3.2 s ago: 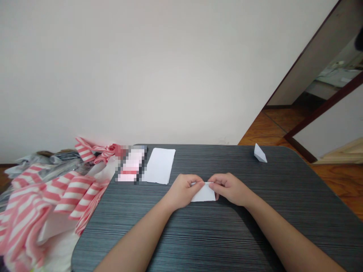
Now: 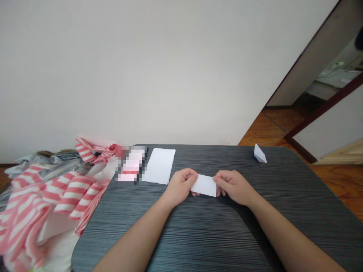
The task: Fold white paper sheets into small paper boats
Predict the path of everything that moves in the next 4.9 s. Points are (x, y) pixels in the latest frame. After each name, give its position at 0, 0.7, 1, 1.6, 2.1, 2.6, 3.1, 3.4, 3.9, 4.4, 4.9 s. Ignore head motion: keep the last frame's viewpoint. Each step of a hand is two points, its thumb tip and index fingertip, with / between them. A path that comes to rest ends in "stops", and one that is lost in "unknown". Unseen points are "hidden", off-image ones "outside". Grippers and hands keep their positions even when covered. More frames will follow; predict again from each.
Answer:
folded white paper sheet: (204, 185) (201, 185) (201, 185) (205, 175) (203, 175) (203, 176) (204, 178) (207, 185) (206, 181) (205, 180) (209, 178)
left hand: (199, 174)/(199, 180) (198, 174)/(199, 174) (197, 172)/(200, 176) (201, 176)/(201, 182) (198, 172)/(200, 176) (199, 175)/(202, 177) (200, 177)/(204, 181) (203, 180)/(207, 184) (202, 177)/(206, 183) (203, 178)/(206, 183) (204, 182)/(208, 174)
right hand: (214, 178)/(215, 188) (214, 183)/(204, 180) (213, 186)/(203, 182) (215, 179)/(215, 187) (211, 188)/(208, 182) (211, 190)/(207, 185) (210, 188)/(207, 189) (211, 181)/(209, 184) (211, 196)/(206, 185) (212, 184)/(211, 188) (214, 179)/(213, 181)

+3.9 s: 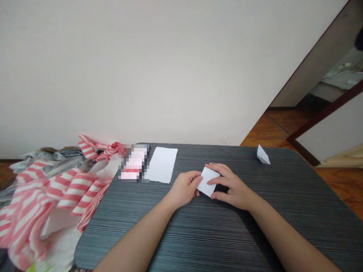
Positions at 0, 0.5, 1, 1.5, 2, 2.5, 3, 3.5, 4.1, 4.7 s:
left hand: (204, 178)/(208, 183) (205, 178)/(208, 183) (206, 183)/(210, 174) (206, 184)/(213, 186) (209, 190)/(214, 189) (207, 186)/(212, 189) (209, 186)/(212, 189) (206, 181)/(207, 189) stops
right hand: (213, 197)/(208, 185) (214, 184)/(213, 189) (216, 179)/(215, 182) (215, 176)/(214, 178) (215, 175)/(213, 177) (215, 174)/(213, 177) (214, 175)/(212, 178) (215, 177)/(213, 169) (213, 177)/(212, 168) (211, 179)/(210, 172)

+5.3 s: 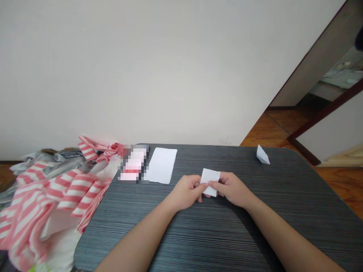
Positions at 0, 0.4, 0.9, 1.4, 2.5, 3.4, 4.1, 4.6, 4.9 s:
left hand: (208, 184)/(208, 193) (207, 184)/(210, 192) (208, 185)/(208, 192) (209, 185)/(211, 194) (206, 182)/(205, 190) (208, 184)/(210, 190) (206, 180)/(208, 189) (199, 172)/(205, 171) (208, 181)/(209, 186)
right hand: (209, 184)/(208, 190) (211, 181)/(211, 189) (213, 179)/(215, 190) (209, 184)/(207, 188) (215, 176)/(214, 181) (212, 180)/(217, 191) (214, 183)/(203, 178) (216, 177)/(210, 178) (215, 177)/(216, 185)

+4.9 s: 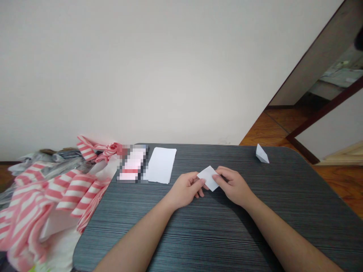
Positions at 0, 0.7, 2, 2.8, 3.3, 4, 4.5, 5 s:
folded white paper sheet: (209, 178) (210, 183) (210, 185) (210, 185) (210, 185) (210, 188) stops
right hand: (214, 176)/(215, 184) (213, 179)/(210, 184) (214, 182)/(204, 181) (214, 182)/(205, 177) (213, 179)/(206, 178) (211, 181)/(206, 182) (211, 179)/(208, 184) (210, 181)/(209, 188)

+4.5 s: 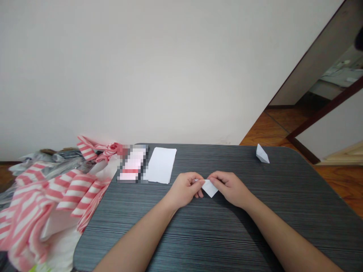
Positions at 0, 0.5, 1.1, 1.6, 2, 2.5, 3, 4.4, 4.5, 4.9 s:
folded white paper sheet: (210, 187) (210, 190) (209, 189) (210, 187) (210, 185) (209, 185) (209, 183) (204, 191) stops
left hand: (205, 181)/(207, 187) (206, 182)/(208, 189) (206, 182)/(207, 191) (203, 178)/(202, 186) (202, 175)/(202, 183) (201, 175)/(200, 183) (202, 176)/(207, 174) (201, 177)/(202, 186) (202, 178)/(202, 187) (203, 178)/(203, 184)
right hand: (211, 179)/(208, 184) (210, 181)/(209, 188) (210, 180)/(210, 190) (213, 179)/(212, 187) (214, 177)/(213, 186) (213, 178)/(211, 184) (213, 176)/(214, 185) (211, 184)/(208, 189) (210, 184)/(209, 191) (211, 183)/(211, 191)

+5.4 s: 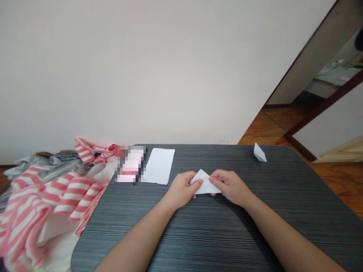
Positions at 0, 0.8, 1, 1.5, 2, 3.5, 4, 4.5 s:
left hand: (203, 181)/(202, 185) (203, 181)/(203, 182) (201, 177)/(201, 178) (202, 177)/(201, 180) (203, 183)/(202, 185) (205, 184)/(204, 183) (204, 185)/(205, 185) (205, 186)/(207, 191)
right hand: (210, 179)/(211, 185) (210, 183)/(205, 180) (210, 187)/(206, 176) (210, 186)/(209, 187) (211, 181)/(211, 186) (212, 177)/(210, 175) (208, 184)/(213, 190) (208, 187)/(213, 193)

